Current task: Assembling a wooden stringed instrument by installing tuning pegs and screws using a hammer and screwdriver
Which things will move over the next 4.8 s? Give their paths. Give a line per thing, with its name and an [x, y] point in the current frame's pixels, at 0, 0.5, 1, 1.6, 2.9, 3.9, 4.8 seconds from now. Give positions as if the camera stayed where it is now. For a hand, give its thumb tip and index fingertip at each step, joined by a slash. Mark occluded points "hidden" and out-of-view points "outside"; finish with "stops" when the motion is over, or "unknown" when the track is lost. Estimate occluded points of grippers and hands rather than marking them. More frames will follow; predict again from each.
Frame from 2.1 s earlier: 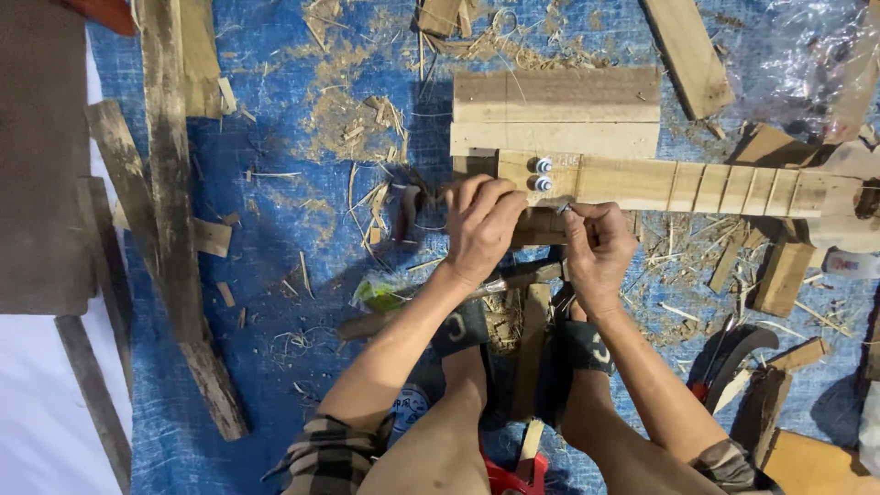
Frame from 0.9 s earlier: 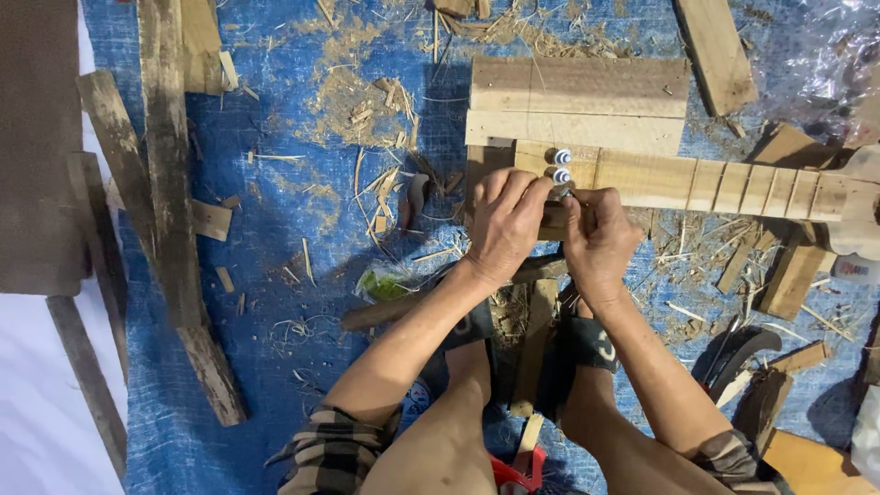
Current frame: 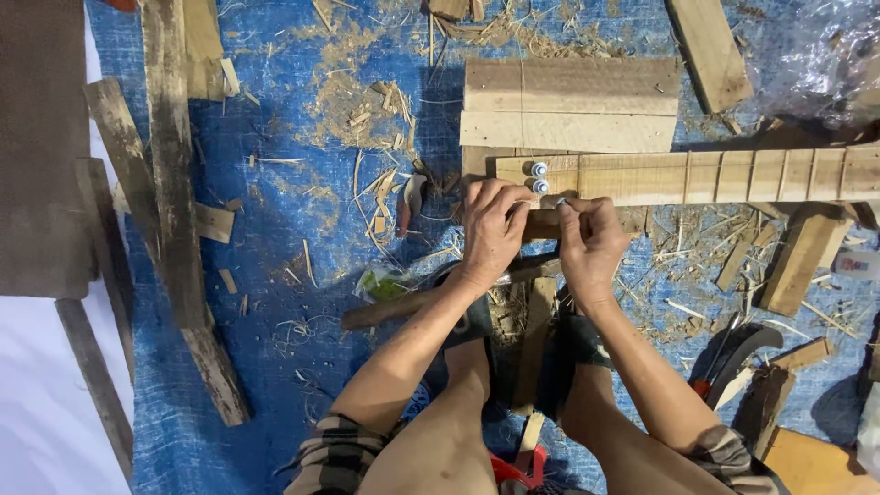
metal tuning peg: [561, 202] [549, 201] [545, 199] [536, 200] [539, 209] [533, 205] [532, 202]
claw hammer with wooden handle: [502, 274] [502, 274] [502, 274] [502, 274] [505, 279] [741, 313] [599, 257]
right hand: [567, 206]/[569, 207] [554, 201]/[558, 200] [551, 202]/[555, 202] [543, 203]/[547, 206] [527, 262]/[528, 277] [742, 284]/[768, 268] [572, 247]/[581, 237]

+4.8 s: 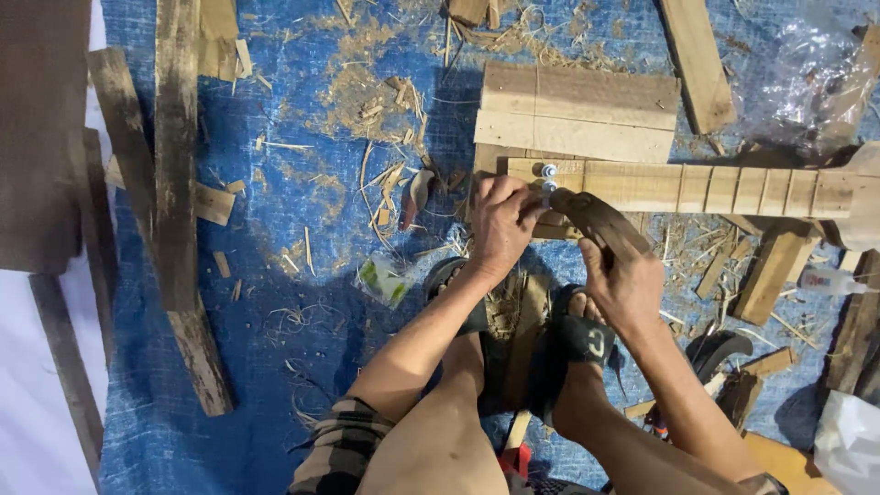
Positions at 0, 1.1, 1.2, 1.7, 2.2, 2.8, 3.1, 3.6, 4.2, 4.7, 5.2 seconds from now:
claw hammer with wooden handle: [609, 254] [622, 258] [612, 253] [609, 255] [608, 254] [620, 259] [628, 257] [608, 255] [629, 269] [614, 304] [594, 300]
right hand: [585, 243]/[593, 235] [594, 228]/[608, 204] [586, 239]/[596, 222] [579, 241]/[591, 220] [582, 242]/[595, 219] [590, 245]/[606, 226] [598, 238]/[614, 219] [581, 240]/[588, 224] [595, 250]/[614, 233] [572, 275]/[578, 297] [588, 276]/[600, 270]

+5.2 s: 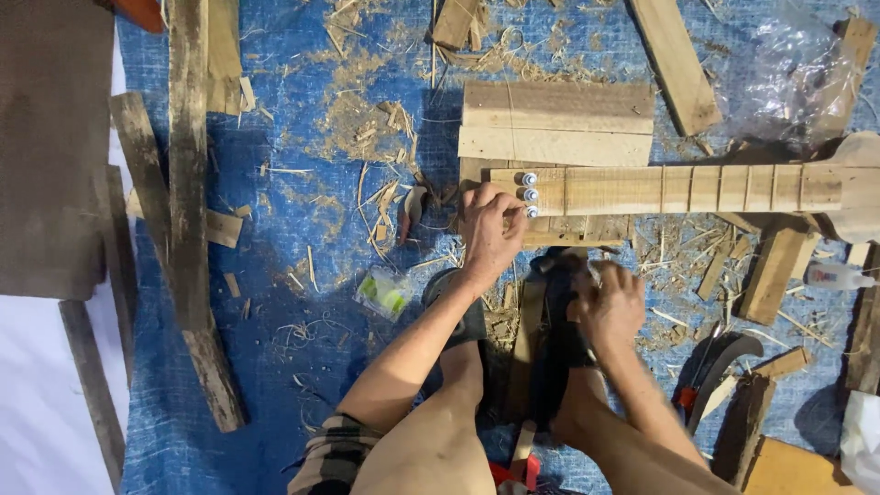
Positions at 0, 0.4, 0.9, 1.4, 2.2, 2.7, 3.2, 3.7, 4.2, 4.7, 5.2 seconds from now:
claw hammer with wooden handle: [588, 302] [548, 270] [548, 270] [548, 270] [616, 297] [591, 252] [597, 263] [591, 255] [599, 270] [588, 258] [600, 271]
right hand: [582, 279]/[594, 272] [530, 221]/[531, 210] [532, 210]/[532, 206] [564, 217]/[579, 214] [578, 271]/[589, 280] [566, 230]/[569, 212] [567, 247]/[575, 229] [561, 236]/[570, 222] [569, 254]/[581, 241] [551, 237]/[564, 221] [573, 245]/[586, 234]

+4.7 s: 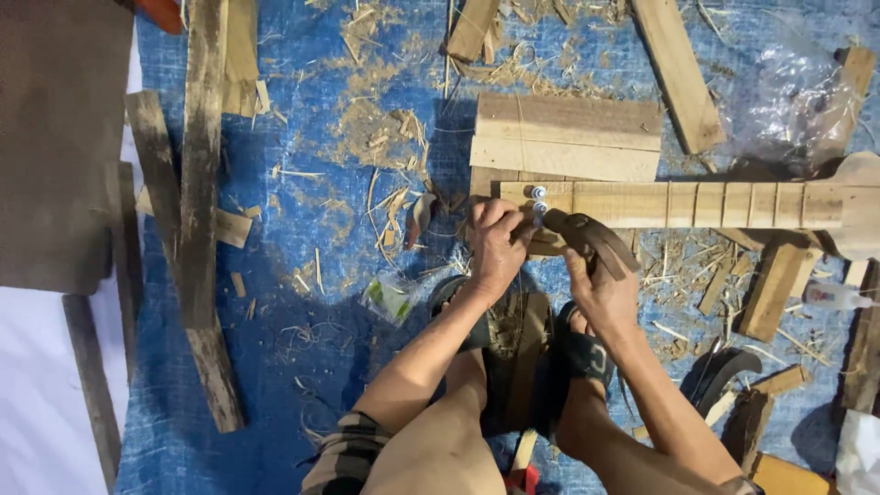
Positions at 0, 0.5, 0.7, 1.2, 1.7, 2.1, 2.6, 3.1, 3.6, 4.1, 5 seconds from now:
claw hammer with wooden handle: [597, 267] [608, 279] [596, 268] [608, 281] [595, 271] [599, 270] [614, 281] [617, 283] [606, 281] [589, 269] [609, 279]
right hand: [560, 245]/[572, 230] [582, 254]/[594, 243] [567, 251]/[579, 237] [571, 259]/[593, 246] [559, 249]/[573, 240] [565, 249]/[577, 236] [583, 263]/[593, 256] [590, 253]/[599, 238] [574, 254]/[589, 250] [561, 255]/[571, 240] [576, 259]/[593, 244]

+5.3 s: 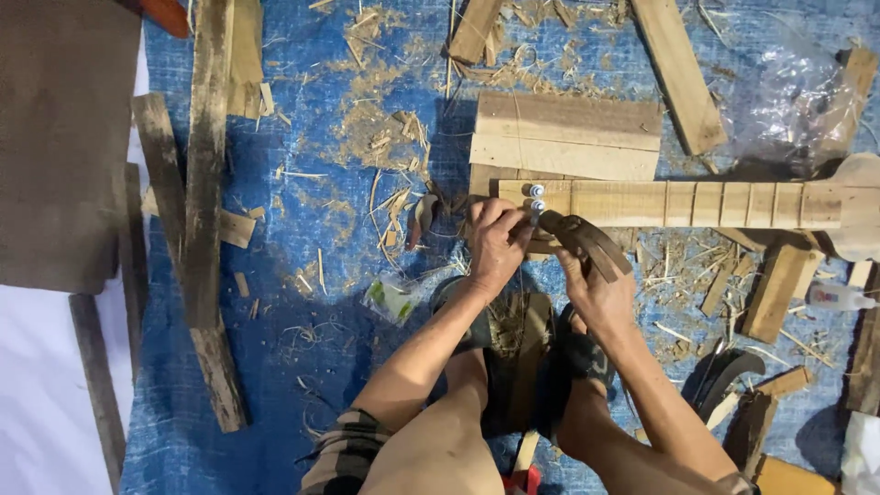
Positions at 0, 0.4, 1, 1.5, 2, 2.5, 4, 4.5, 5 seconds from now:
small wooden guitar: [694, 205] [694, 204] [693, 202] [691, 203] [693, 202] [698, 203] [728, 225] [724, 220] [701, 206]
metal tuning peg: [533, 219] [537, 219] [536, 216] [537, 218] [536, 221] [536, 220] [561, 224] [559, 224] [552, 218]
claw hammer with wooden handle: [590, 268] [604, 277] [594, 265] [628, 320] [621, 318] [634, 343] [633, 350] stops
screwdriver with orange and blue handle: [690, 411] [690, 411] [690, 411] [690, 411] [690, 411] [690, 411] [751, 438] [734, 425] [741, 357]
left hand: [532, 225]/[527, 223] [530, 224]/[527, 223] [531, 221]/[526, 218] [535, 226]/[529, 216] [529, 220]/[530, 218] [524, 218]/[532, 218] [556, 220]/[552, 221] [550, 220]/[550, 223] [564, 231]/[534, 210]
right hand: [564, 252]/[574, 240] [558, 245]/[578, 226] [564, 242]/[578, 229] [590, 297]/[601, 283] [597, 299]/[607, 290] [638, 307]/[633, 315] [699, 447]/[733, 434] [712, 440]/[735, 449] [734, 378]/[741, 366]

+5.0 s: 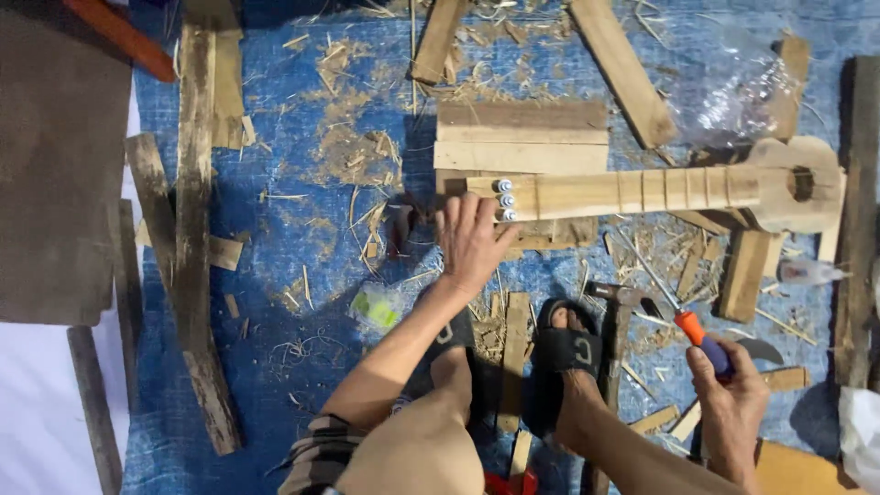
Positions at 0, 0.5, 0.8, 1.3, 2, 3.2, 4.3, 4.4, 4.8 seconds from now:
small wooden guitar: [642, 191] [634, 184] [634, 182] [634, 182] [629, 182] stops
metal tuning peg: [509, 214] [505, 212] [505, 210] [462, 202] hidden hidden hidden hidden hidden
screwdriver with orange and blue handle: [690, 327] [628, 299] [628, 298] [619, 296] [581, 248] [526, 208] [515, 219] [506, 219] [512, 215]
left hand: [522, 226]/[491, 208] [516, 219]/[494, 206] [523, 225]/[489, 201] [472, 199]/[468, 192] [477, 198]/[470, 218] [471, 192]/[468, 206] [474, 194]/[477, 210] [476, 197]/[478, 204] [478, 200]/[477, 212]
right hand: [694, 352]/[702, 341] [645, 326]/[644, 317] [653, 319]/[639, 315] [640, 318]/[628, 313] [599, 272]/[605, 252] [564, 220]/[575, 220] [552, 222]/[569, 228] [539, 223]/[560, 228] [553, 215]/[563, 218]

